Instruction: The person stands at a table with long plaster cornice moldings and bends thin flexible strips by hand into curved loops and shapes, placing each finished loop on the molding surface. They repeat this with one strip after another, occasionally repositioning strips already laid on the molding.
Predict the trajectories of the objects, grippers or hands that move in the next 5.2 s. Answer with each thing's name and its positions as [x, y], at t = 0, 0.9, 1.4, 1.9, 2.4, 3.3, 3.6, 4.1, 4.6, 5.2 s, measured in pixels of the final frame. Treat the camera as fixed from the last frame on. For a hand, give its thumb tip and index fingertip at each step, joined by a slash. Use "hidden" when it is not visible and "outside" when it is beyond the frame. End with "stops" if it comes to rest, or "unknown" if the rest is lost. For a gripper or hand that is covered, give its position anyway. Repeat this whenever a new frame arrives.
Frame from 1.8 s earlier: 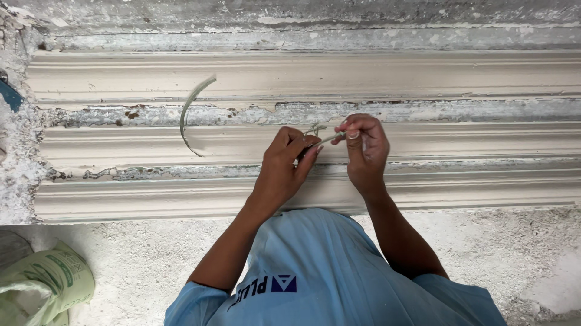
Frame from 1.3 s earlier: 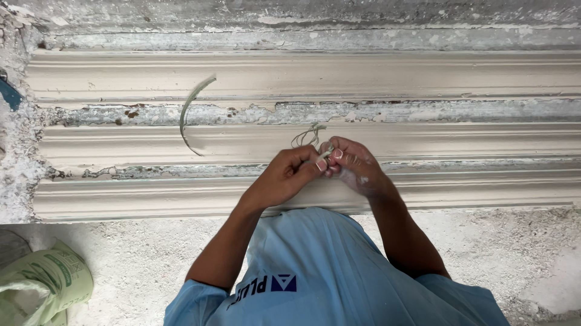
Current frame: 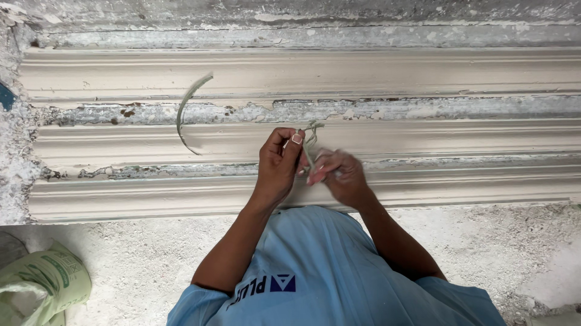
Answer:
thin green strip tied into a loop: [307, 156] [310, 155] [323, 160] [290, 155] [321, 157] [309, 152] [280, 152] [309, 159] [293, 147] [305, 135]
left hand: [296, 136]/[302, 136] [300, 151]/[299, 150] [309, 176]/[317, 177] [282, 131]/[278, 128] [320, 168]/[327, 169] [301, 148]/[296, 152] [272, 127]/[265, 122] [309, 175]/[307, 179] [287, 135]/[285, 127] [293, 145]/[299, 141]
right hand: [316, 173]/[324, 171] [326, 153]/[330, 153] [337, 140]/[339, 142] [307, 171]/[315, 168] [338, 143]/[339, 143] [323, 147]/[328, 146] [297, 172]/[303, 171] [327, 142]/[329, 144] [321, 158]/[326, 158] [333, 138]/[332, 129]

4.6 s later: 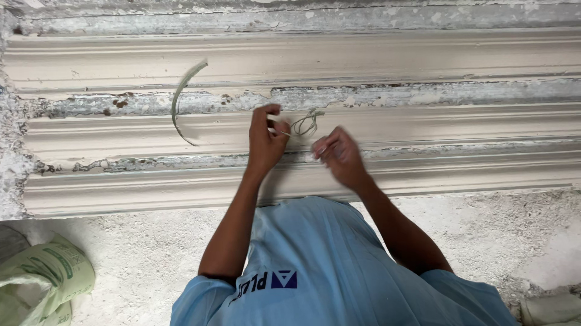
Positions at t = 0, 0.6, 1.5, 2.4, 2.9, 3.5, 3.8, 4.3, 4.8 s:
thin green strip tied into a loop: [292, 136] [305, 123] [310, 116] [305, 123] stops
wide curved green strip: [174, 101] [174, 101] [174, 101] [174, 101] [187, 96] [192, 89] [168, 100] [139, 156] [138, 143]
left hand: [287, 124]/[284, 115] [293, 134]/[299, 130] [300, 129]/[300, 117] [259, 130]/[260, 122] [200, 127]/[190, 121] [216, 158]/[227, 136] [202, 174]/[213, 134] [153, 138]/[198, 146] [165, 147]/[172, 132]
right hand: [321, 147]/[327, 147] [334, 126]/[332, 117] [322, 116]/[323, 109] [315, 115]/[307, 109] outside [227, 241]/[240, 235] [232, 174]/[233, 175] [195, 158]/[194, 145] [193, 148]/[200, 145]

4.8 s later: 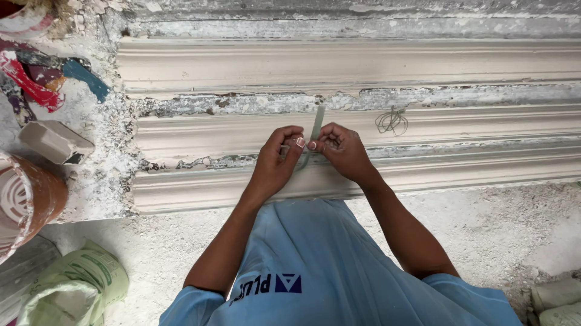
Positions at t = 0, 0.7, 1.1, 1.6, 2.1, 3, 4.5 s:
wide curved green strip: [314, 136] [315, 135] [313, 135] [315, 138] [311, 151] [317, 157] [331, 169]
left hand: [301, 142]/[302, 128] [309, 143]/[307, 141] [310, 147]/[303, 145] [314, 150]/[305, 148] [313, 149]/[304, 139] [311, 140]/[307, 133] [256, 93]/[247, 78]
right hand: [310, 143]/[314, 141] [318, 133]/[312, 127] [318, 134]/[318, 131] [319, 140]/[318, 136] [317, 139]/[317, 136] [315, 137]/[317, 121] [343, 121]/[337, 117]

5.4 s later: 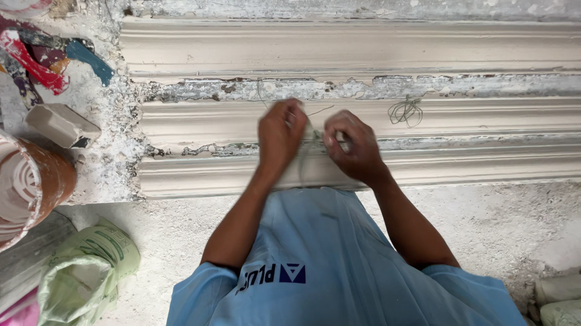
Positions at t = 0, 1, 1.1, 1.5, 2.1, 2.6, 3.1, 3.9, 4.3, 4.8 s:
wide curved green strip: [310, 145] [326, 145] [325, 143] [324, 143] [267, 127] [259, 108] [273, 128] [403, 123] [429, 111] [424, 112]
thin curved green strip: hidden hidden hidden hidden [350, 110] [324, 104] [306, 100] [311, 102] stops
left hand: [300, 111]/[298, 105] [325, 118]/[323, 107] [324, 116]/[323, 109] [322, 118]/[319, 113] [267, 79]/[269, 82] [227, 77]/[231, 79] [260, 107]/[279, 103] [398, 127]/[406, 122] [428, 123]/[414, 117] [422, 120]/[433, 96]
right hand: [330, 135]/[332, 137] [330, 116]/[330, 112] [330, 117]/[332, 113] [326, 119]/[329, 116] [409, 113]/[402, 115] [446, 85]/[434, 91] [323, 97]/[313, 124] [427, 104]/[412, 115] [439, 111]/[413, 109] [425, 110]/[411, 111]

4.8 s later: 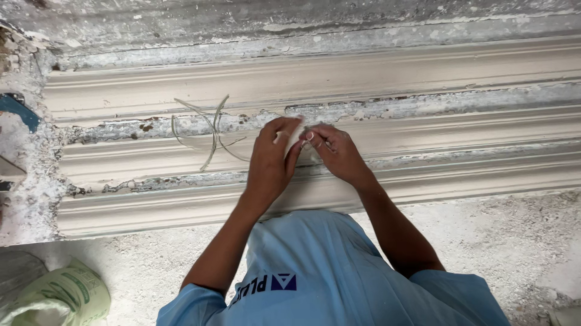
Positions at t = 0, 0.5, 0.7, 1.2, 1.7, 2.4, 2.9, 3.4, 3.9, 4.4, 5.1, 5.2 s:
wide curved green strip: [305, 138] [303, 151] [327, 125] [319, 134] [320, 157] [312, 166] [314, 167] [316, 162] [314, 155] [311, 158] [305, 151] [307, 153]
left hand: [298, 146]/[298, 123] [281, 151]/[287, 144] [292, 140]/[294, 140] [308, 158]/[309, 154] [314, 176]/[319, 174] [308, 170]/[314, 165] [311, 154]/[315, 158] [309, 161]/[314, 155] [307, 160]/[310, 153] [304, 163]/[311, 162] [301, 155]/[304, 154] [303, 156]/[305, 154]
right hand: [310, 136]/[303, 138] [330, 139]/[319, 133] [312, 147]/[305, 137] [315, 141]/[305, 137] [321, 166]/[312, 165] [313, 162]/[317, 159] [316, 160]/[317, 156] [318, 156]/[326, 156] [317, 153]/[315, 151] [313, 155]/[313, 149] [305, 156]/[308, 152] [307, 156]/[310, 154]

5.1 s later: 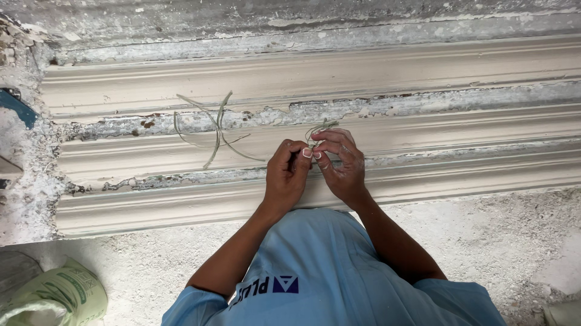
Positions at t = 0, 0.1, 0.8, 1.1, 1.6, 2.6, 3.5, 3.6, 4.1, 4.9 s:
wide curved green strip: [313, 148] [315, 150] [324, 153] [324, 148] [323, 160] [320, 160] [328, 158] [324, 159] [330, 167] [296, 150]
left hand: [309, 152]/[312, 151] [311, 153]/[312, 151] [319, 158]/[320, 146] [315, 157]/[315, 147] [313, 167]/[313, 176] [313, 176]/[324, 178] [319, 177]/[320, 173] [313, 160]/[312, 160] [306, 185]/[319, 189] [290, 127]/[282, 124]
right hand: [313, 152]/[317, 149] [316, 153]/[319, 150] [327, 153]/[329, 151] [339, 142]/[340, 136] [336, 161]/[335, 166] [331, 148]/[335, 139] [343, 141]/[346, 143] [339, 148]/[346, 147] [342, 147]/[347, 147] [314, 169]/[322, 168]

